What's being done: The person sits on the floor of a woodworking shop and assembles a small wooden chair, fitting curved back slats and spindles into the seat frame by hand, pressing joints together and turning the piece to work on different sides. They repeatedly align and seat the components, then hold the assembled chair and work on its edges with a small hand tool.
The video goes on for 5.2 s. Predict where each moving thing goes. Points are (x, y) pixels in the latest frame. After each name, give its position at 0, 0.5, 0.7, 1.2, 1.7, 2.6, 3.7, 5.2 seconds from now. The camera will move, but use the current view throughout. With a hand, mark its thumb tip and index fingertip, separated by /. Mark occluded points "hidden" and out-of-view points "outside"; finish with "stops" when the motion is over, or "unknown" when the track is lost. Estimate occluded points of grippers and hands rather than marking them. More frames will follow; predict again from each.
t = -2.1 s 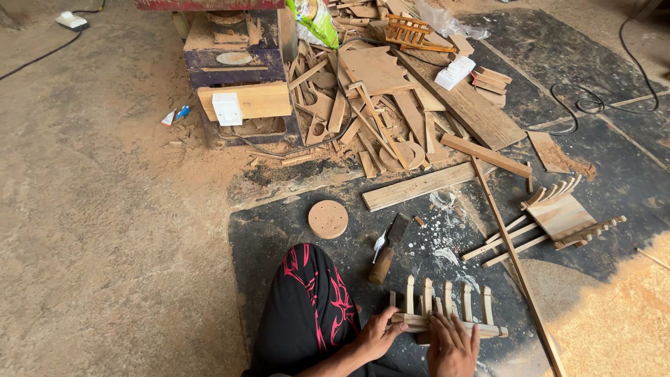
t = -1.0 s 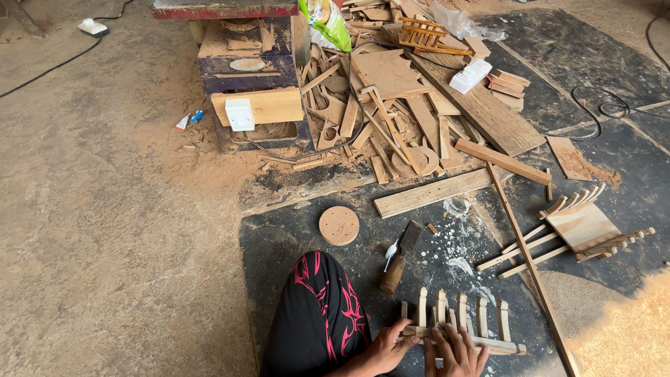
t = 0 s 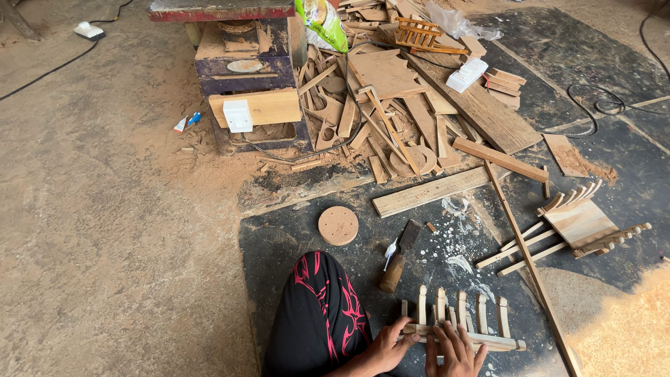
small folded piece of sandpaper: hidden hidden hidden hidden hidden hidden (429, 325) (453, 330)
right hand: (430, 337)/(438, 327) (429, 337)/(437, 327) (429, 337)/(437, 327) (435, 342)/(439, 328) (438, 345)/(437, 330) (434, 345)/(428, 326) (429, 356)/(432, 329) (428, 372)/(444, 333)

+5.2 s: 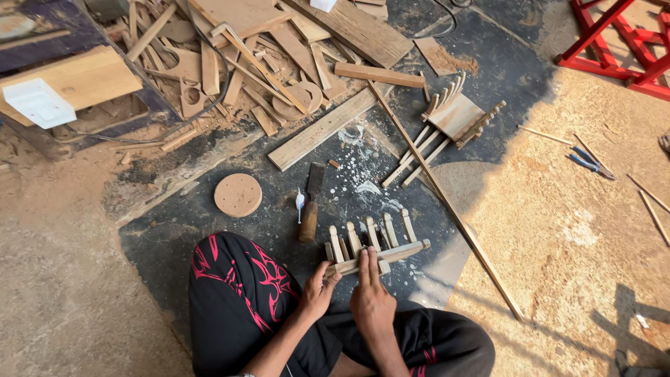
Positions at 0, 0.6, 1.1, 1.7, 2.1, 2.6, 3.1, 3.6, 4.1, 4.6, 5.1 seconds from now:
small wooden chair with curved slats: (374, 251) (372, 251) (363, 242) stops
small folded piece of sandpaper: (367, 248) (345, 255) (325, 242) (352, 236) stops
left hand: (340, 271)/(337, 261) (340, 269)/(336, 259) (322, 245)/(322, 234) (323, 249)/(321, 237) (251, 243)/(295, 219) (234, 245)/(292, 208) (245, 218)/(288, 213) (226, 227)/(262, 242) (288, 220)/(297, 218) (308, 228)/(308, 240) (305, 221)/(311, 224)
right hand: (357, 292)/(360, 255) (350, 294)/(353, 253) (327, 282)/(332, 241) (334, 274)/(343, 239) (337, 274)/(350, 241) (336, 272)/(350, 240) (334, 273)/(349, 242) (332, 274)/(349, 241) (331, 273)/(349, 242) stops

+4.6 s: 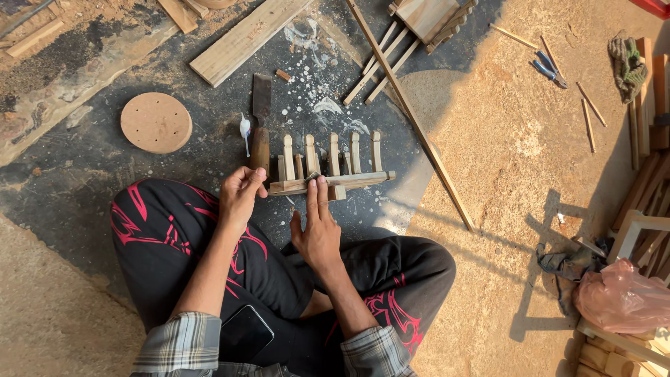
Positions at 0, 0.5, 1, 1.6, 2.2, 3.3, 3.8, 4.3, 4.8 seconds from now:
left hand: (265, 165)/(266, 178) (260, 159)/(267, 160) (273, 164)/(272, 167) (267, 162)/(270, 166) (263, 162)/(268, 165) (269, 171)/(272, 169) (259, 160)/(256, 183) (272, 173)/(270, 172) (250, 162)/(259, 178)

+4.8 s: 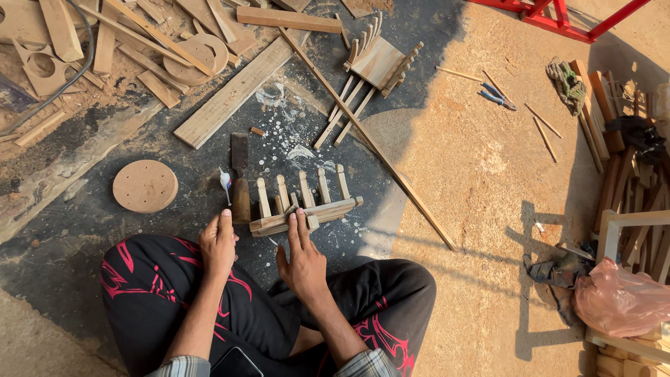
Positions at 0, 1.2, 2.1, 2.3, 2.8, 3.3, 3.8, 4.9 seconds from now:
small folded piece of sandpaper: (293, 209) (291, 210) (265, 218) (275, 216) (279, 213) (267, 217) (274, 216) hidden
left hand: (227, 207)/(238, 222) (241, 213)/(245, 232) (259, 227)/(254, 216) stops
right hand: (283, 247)/(297, 212) (280, 252)/(289, 217) (271, 254)/(273, 218) (273, 256)/(278, 220) (275, 255)/(276, 216) (274, 254)/(277, 218) (283, 244)/(276, 216) (308, 214)/(305, 206)

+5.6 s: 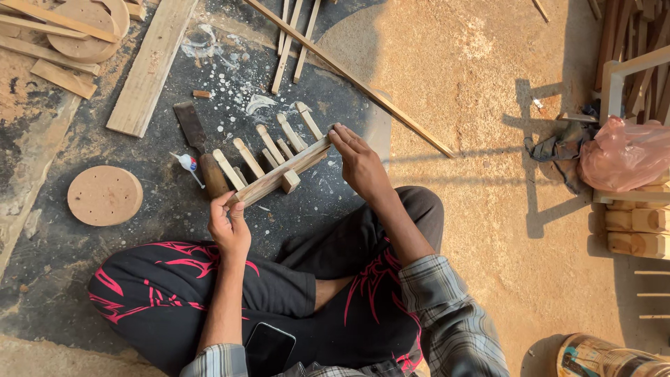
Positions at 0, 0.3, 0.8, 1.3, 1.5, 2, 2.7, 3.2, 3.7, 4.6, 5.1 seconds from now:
small folded piece of sandpaper: (333, 132) (334, 133) hidden hidden hidden hidden hidden (376, 148) (342, 132) hidden hidden
left hand: (239, 200)/(234, 194) (240, 199)/(234, 191) (250, 197)/(242, 191) (247, 193)/(241, 188) (250, 194)/(242, 187) (251, 192)/(243, 186) (257, 193)/(248, 187) (255, 196)/(246, 190) (249, 200)/(240, 194) (257, 200)/(248, 194) (258, 199)/(249, 193)
right hand: (345, 149)/(332, 130) (347, 148)/(337, 130) (344, 138)/(341, 136) (341, 140)/(340, 134) (343, 143)/(340, 133) (342, 142)/(342, 132) (348, 152)/(345, 133) (360, 143)/(366, 136) (346, 140)/(345, 124) (343, 134)/(346, 121) (344, 128)/(344, 120)

